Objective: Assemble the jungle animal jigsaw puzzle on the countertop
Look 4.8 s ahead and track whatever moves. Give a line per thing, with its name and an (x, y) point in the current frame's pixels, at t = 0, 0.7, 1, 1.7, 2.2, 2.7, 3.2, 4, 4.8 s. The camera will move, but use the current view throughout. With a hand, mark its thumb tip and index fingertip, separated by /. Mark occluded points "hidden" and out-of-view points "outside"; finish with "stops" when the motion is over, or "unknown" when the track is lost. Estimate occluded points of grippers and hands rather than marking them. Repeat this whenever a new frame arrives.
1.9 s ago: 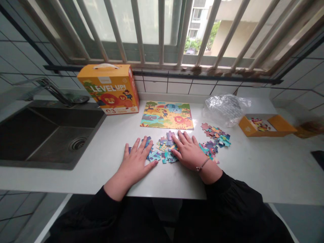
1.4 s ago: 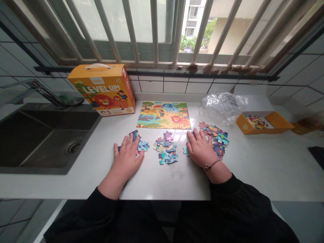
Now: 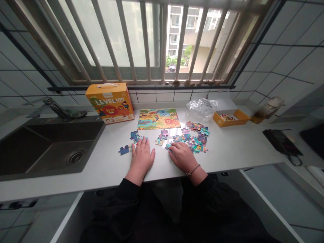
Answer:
navy puzzle piece with small orange patch: hidden hidden hidden (205, 141) (178, 150) (172, 153) stops
navy puzzle piece with orange figure: hidden hidden hidden hidden hidden hidden hidden (203, 141) (188, 144)
left hand: (153, 150)/(151, 140) (166, 156)/(169, 148) (168, 156)/(168, 146) (166, 156)/(166, 148) (163, 153)/(165, 149) (170, 160)/(173, 156) (168, 158)/(171, 156) (166, 157)/(169, 152) (167, 156)/(169, 153)
right hand: (170, 152)/(169, 150) (172, 157)/(169, 152) (202, 143)/(201, 138) (203, 141)/(203, 140) (182, 152)/(181, 153) (193, 143)/(195, 140) (209, 141)/(208, 139) (200, 142)/(200, 138) (189, 143)/(189, 142)

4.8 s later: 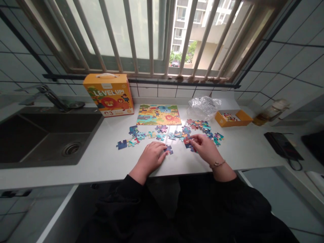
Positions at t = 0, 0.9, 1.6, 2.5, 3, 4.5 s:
navy puzzle piece with orange figure: (188, 142) (168, 159) (171, 159) (168, 159) (169, 159) hidden
red and teal corner puzzle piece: hidden hidden hidden (130, 139) (130, 135) (170, 160)
left hand: (165, 153)/(167, 150) (166, 154)/(168, 151) (166, 154)/(169, 151) (134, 142)/(130, 136) (132, 140)/(129, 136) (168, 157)/(169, 153)
right hand: (189, 141)/(189, 140) (171, 159)/(169, 155) (174, 162)/(170, 157) (171, 163)/(169, 158) (171, 163)/(169, 158) (177, 156)/(174, 150)

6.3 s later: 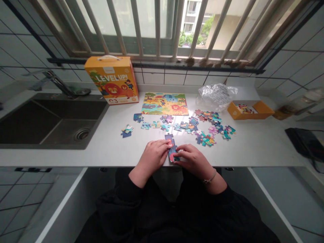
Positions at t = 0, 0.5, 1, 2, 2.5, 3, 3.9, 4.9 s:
navy puzzle piece with small orange patch: (169, 138) (169, 138) (169, 138) (170, 136) (167, 137) (153, 134) stops
navy puzzle piece with orange figure: (171, 146) (171, 146) (171, 147) hidden hidden (154, 143) stops
red and teal corner puzzle piece: (174, 157) (174, 157) (174, 158) (172, 157) (170, 157) (154, 154) stops
left hand: (167, 151)/(172, 148) (166, 151)/(171, 147) (160, 148)/(167, 143) (173, 162)/(177, 148) (172, 162)/(175, 152) (156, 156)/(159, 148) (147, 146)/(150, 136) (157, 154)/(157, 145)
right hand: (175, 161)/(175, 157) (174, 163)/(174, 156) (184, 150)/(185, 153) (183, 150)/(182, 152) (182, 151)/(181, 153) (182, 151)/(181, 154) (182, 151)/(181, 153) (196, 144)/(194, 141)

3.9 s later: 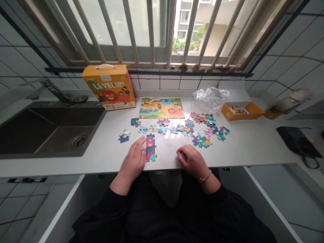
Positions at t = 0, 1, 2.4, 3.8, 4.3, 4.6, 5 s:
purple puzzle piece: (165, 122) (165, 122) (165, 122) hidden (172, 119) (168, 117) (168, 117)
blue and teal puzzle piece: hidden hidden (184, 149) (173, 140) stops
orange striped teal puzzle piece: (202, 143) hidden (200, 143) (205, 135) stops
left hand: (144, 150)/(147, 140) (155, 158)/(154, 149) (184, 165)/(190, 156) (161, 127)/(163, 123) (165, 128)/(168, 125) (161, 127)/(164, 123) (168, 130)/(172, 127)
right hand: (179, 153)/(178, 156) (192, 146)/(191, 143) (195, 143)/(195, 139) (180, 129)/(181, 127) (177, 133)/(171, 130) (176, 133)/(172, 132) (180, 129)/(178, 126)

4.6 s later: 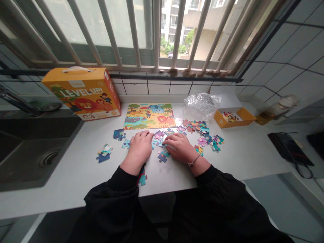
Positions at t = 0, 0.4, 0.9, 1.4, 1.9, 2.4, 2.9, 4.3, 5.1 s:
left hand: (150, 140)/(154, 135) (158, 144)/(163, 139) (162, 147)/(166, 143) (170, 154)/(175, 149) (170, 152)/(174, 147) (170, 152)/(173, 147) (163, 142)/(161, 135) (176, 147)/(179, 138) (170, 144)/(175, 138)
right hand: (167, 147)/(163, 145) (172, 141)/(169, 138) (180, 140)/(178, 140) (186, 137)/(182, 136) (181, 142)/(181, 139) (181, 146)/(185, 141) (185, 129)/(186, 135) (187, 129)/(182, 126) (188, 129)/(190, 129)

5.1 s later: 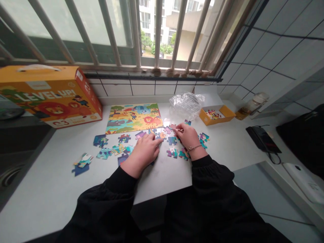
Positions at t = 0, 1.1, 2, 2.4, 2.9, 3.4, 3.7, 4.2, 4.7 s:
left hand: (157, 147)/(163, 140) (166, 154)/(170, 148) (166, 154)/(169, 147) (165, 155)/(169, 148) (165, 155)/(169, 148) (165, 155)/(169, 148) (165, 155)/(169, 148) (165, 155)/(169, 148) (174, 160)/(182, 154)
right hand: (175, 129)/(177, 129) (185, 134)/(186, 129) (188, 134)/(191, 129) (191, 126)/(195, 125) (179, 131)/(181, 125) (179, 131)/(175, 129) (186, 127)/(180, 123) (195, 146)/(191, 140) (193, 161)/(184, 155)

